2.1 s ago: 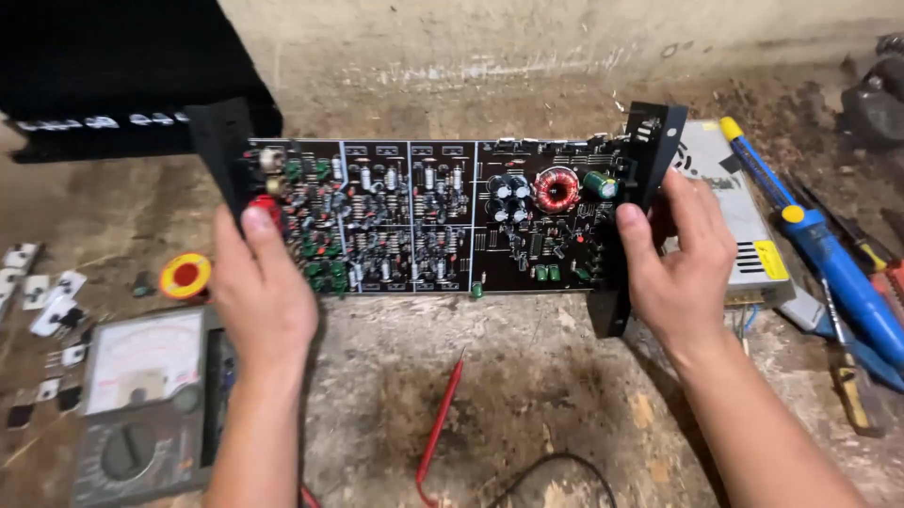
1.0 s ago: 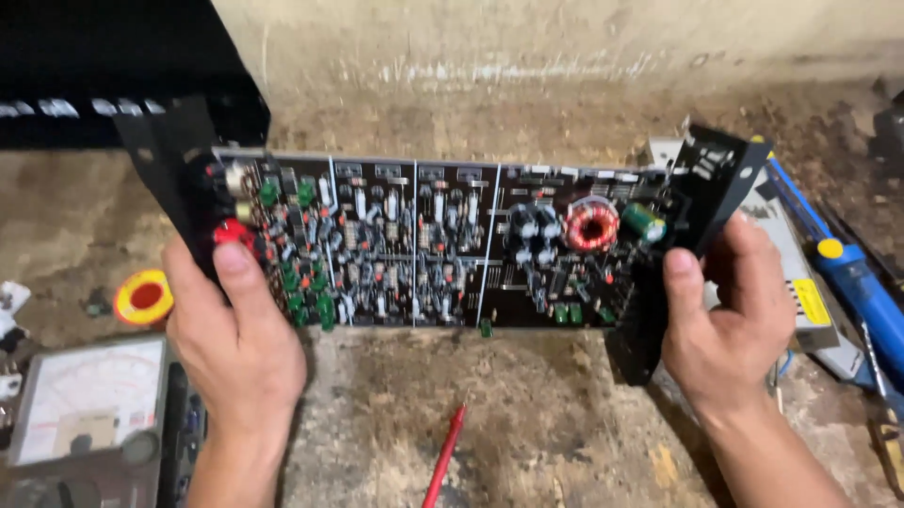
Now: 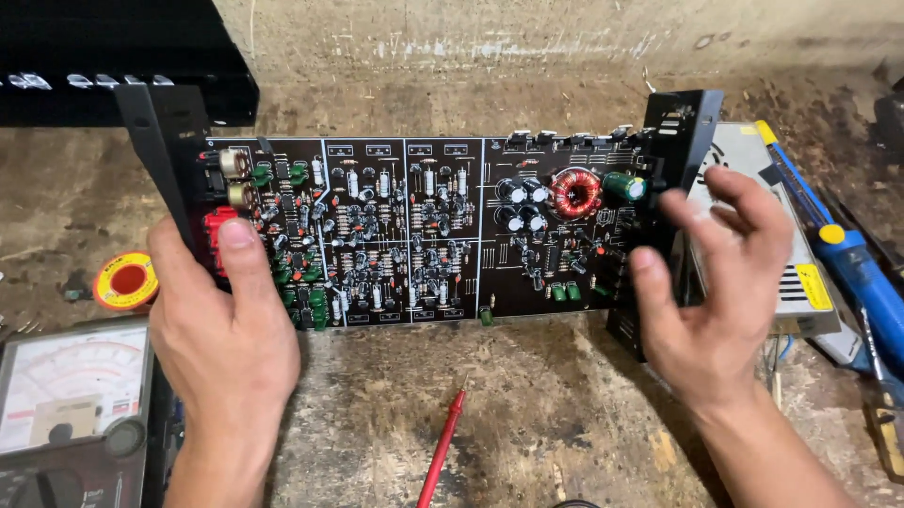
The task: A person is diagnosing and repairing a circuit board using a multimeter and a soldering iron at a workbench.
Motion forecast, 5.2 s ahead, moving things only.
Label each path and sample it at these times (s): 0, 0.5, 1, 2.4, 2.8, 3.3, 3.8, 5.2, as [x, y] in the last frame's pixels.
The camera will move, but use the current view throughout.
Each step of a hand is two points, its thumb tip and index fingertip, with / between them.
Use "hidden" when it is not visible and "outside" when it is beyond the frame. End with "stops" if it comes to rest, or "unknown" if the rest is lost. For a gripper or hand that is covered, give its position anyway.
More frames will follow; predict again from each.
left hand: [228, 230]/[210, 225] [230, 226]/[213, 221] [250, 216]/[228, 229] [265, 222]/[233, 227] [267, 220]/[231, 226] [267, 225]/[230, 222] stops
right hand: [642, 252]/[674, 200] [559, 293]/[534, 258] [591, 277]/[586, 228] [603, 265]/[584, 248] [605, 273]/[575, 260] [604, 262]/[597, 240] [599, 266]/[582, 233] [601, 268]/[592, 256]

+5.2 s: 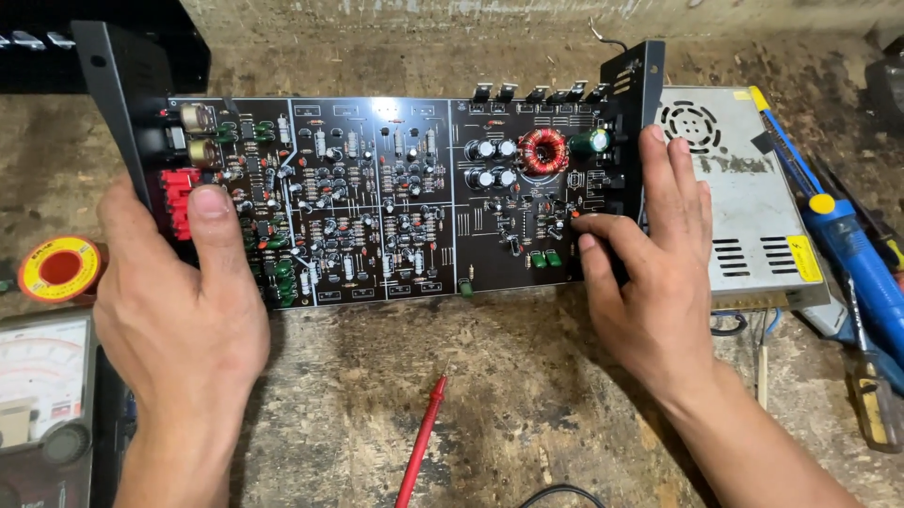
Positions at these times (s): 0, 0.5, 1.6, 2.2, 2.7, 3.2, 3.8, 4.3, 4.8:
left hand: [202, 197]/[163, 191] [205, 194]/[165, 190] [207, 195]/[168, 189] [202, 200]/[158, 177] [199, 202]/[148, 172] [199, 202]/[158, 175] [197, 201]/[154, 180] [202, 199]/[149, 177] [201, 199]/[145, 179]
right hand: [587, 242]/[578, 229] [588, 237]/[575, 223] [575, 243]/[579, 228] [563, 236]/[580, 236] [566, 250]/[560, 234] [540, 280]/[523, 244] [541, 271]/[545, 252] [540, 275]/[550, 245] [661, 271]/[597, 259]

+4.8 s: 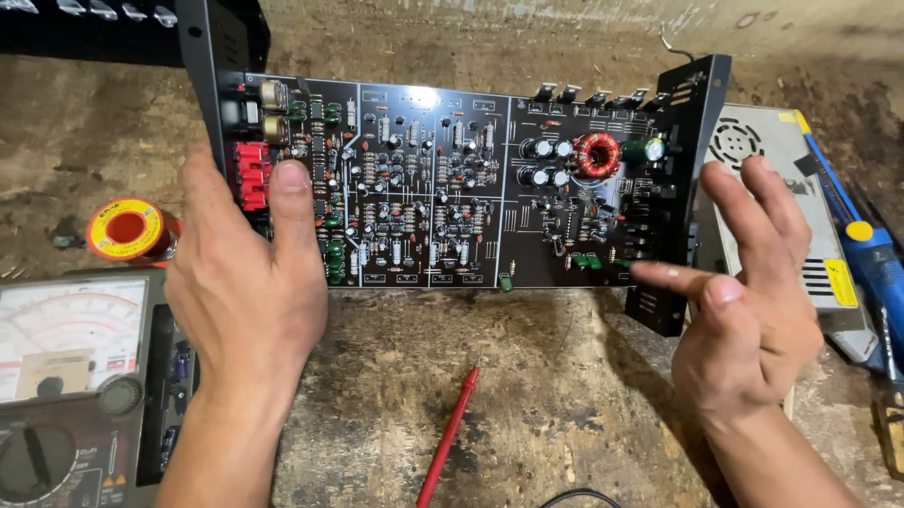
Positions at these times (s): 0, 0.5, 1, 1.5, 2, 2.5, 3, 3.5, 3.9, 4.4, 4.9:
left hand: [285, 172]/[223, 151] [273, 175]/[225, 159] [270, 177]/[230, 163] [263, 186]/[217, 160] [272, 184]/[204, 146] [261, 184]/[226, 167] [269, 187]/[220, 168] [265, 185]/[228, 171] [266, 182]/[225, 164] [276, 185]/[222, 160] [266, 187]/[227, 169]
right hand: [718, 278]/[647, 264] [701, 221]/[721, 162] [672, 224]/[695, 164] [682, 223]/[711, 171] [676, 223]/[709, 170] [679, 224]/[706, 170] [678, 229]/[705, 169] [681, 228]/[705, 174] [682, 229]/[709, 174] [678, 231]/[741, 158] [646, 241]/[640, 228]

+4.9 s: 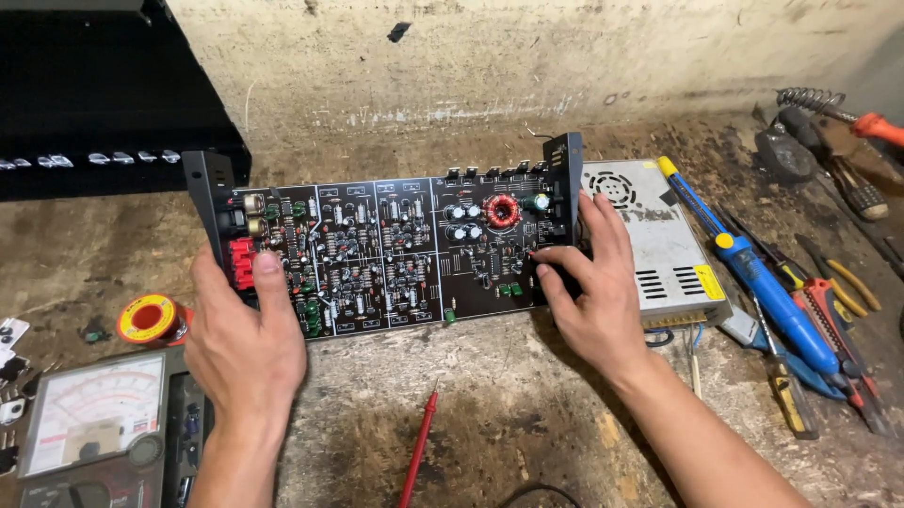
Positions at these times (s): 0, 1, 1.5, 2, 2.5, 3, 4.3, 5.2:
left hand: [263, 263]/[232, 257] [264, 262]/[233, 251] [263, 260]/[227, 247] [264, 262]/[221, 245] [264, 262]/[227, 248] [262, 258]/[205, 246] stops
right hand: [543, 267]/[538, 259] [537, 270]/[529, 245] [537, 270]/[528, 247] [539, 273]/[527, 254] [538, 276]/[525, 265] [536, 279]/[522, 273] [507, 293]/[532, 255] [496, 304]/[494, 282]

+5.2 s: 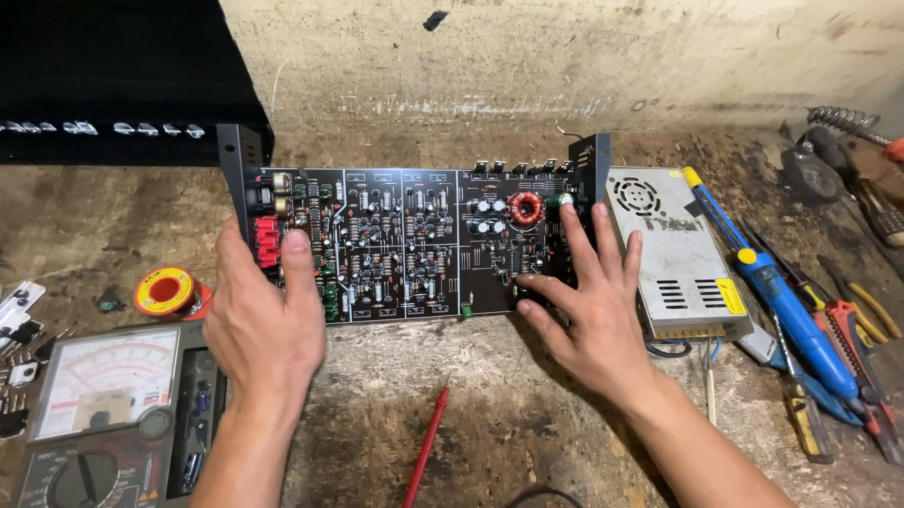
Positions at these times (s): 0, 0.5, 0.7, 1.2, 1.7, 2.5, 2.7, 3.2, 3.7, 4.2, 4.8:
left hand: [292, 242]/[225, 223] [292, 242]/[226, 225] [292, 242]/[225, 223] [293, 241]/[224, 224] [302, 241]/[240, 222] [301, 242]/[238, 221] [304, 242]/[238, 220] [306, 244]/[236, 223] [304, 244]/[240, 222] [304, 244]/[247, 223] [304, 245]/[237, 223]
right hand: [516, 303]/[515, 280] [521, 300]/[527, 244] [514, 301]/[512, 245] [517, 301]/[525, 252] [514, 290]/[519, 252] [506, 284]/[522, 255] [509, 291]/[532, 252] [525, 284]/[554, 240] [623, 271]/[576, 292] [544, 278]/[541, 235] [528, 277]/[534, 241]

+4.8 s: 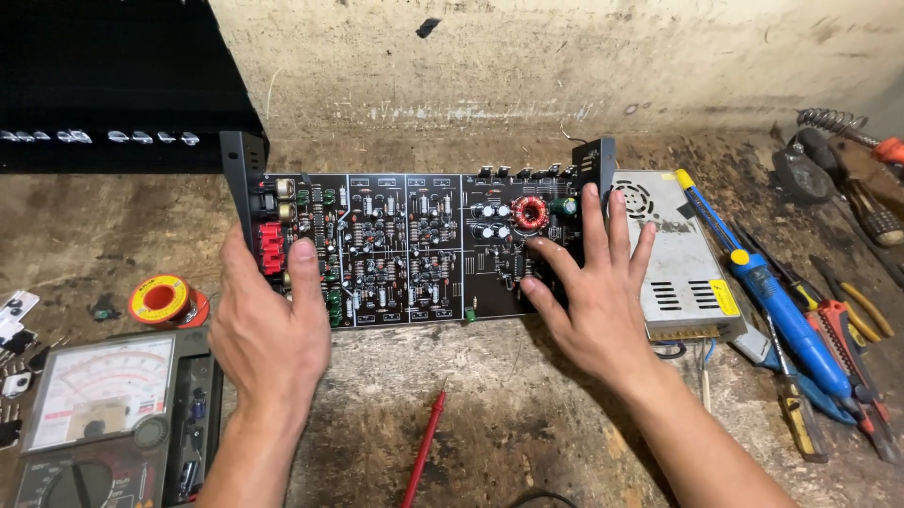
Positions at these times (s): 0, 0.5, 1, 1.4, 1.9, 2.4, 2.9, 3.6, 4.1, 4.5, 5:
left hand: [301, 251]/[234, 229] [302, 251]/[229, 230] [300, 251]/[232, 227] [299, 252]/[236, 229] [303, 253]/[233, 229] [300, 251]/[247, 230] [300, 251]/[247, 230] [301, 250]/[248, 229] [295, 249]/[253, 231] [297, 244]/[247, 240] [295, 247]/[193, 218]
right hand: [524, 281]/[529, 245] [519, 281]/[523, 245] [630, 261]/[594, 302] [635, 279]/[594, 302] [678, 274]/[620, 281] [690, 254]/[626, 283] [649, 252]/[604, 295] [649, 258]/[597, 292] [635, 239]/[635, 201] [638, 243]/[663, 198] [622, 244]/[641, 199]

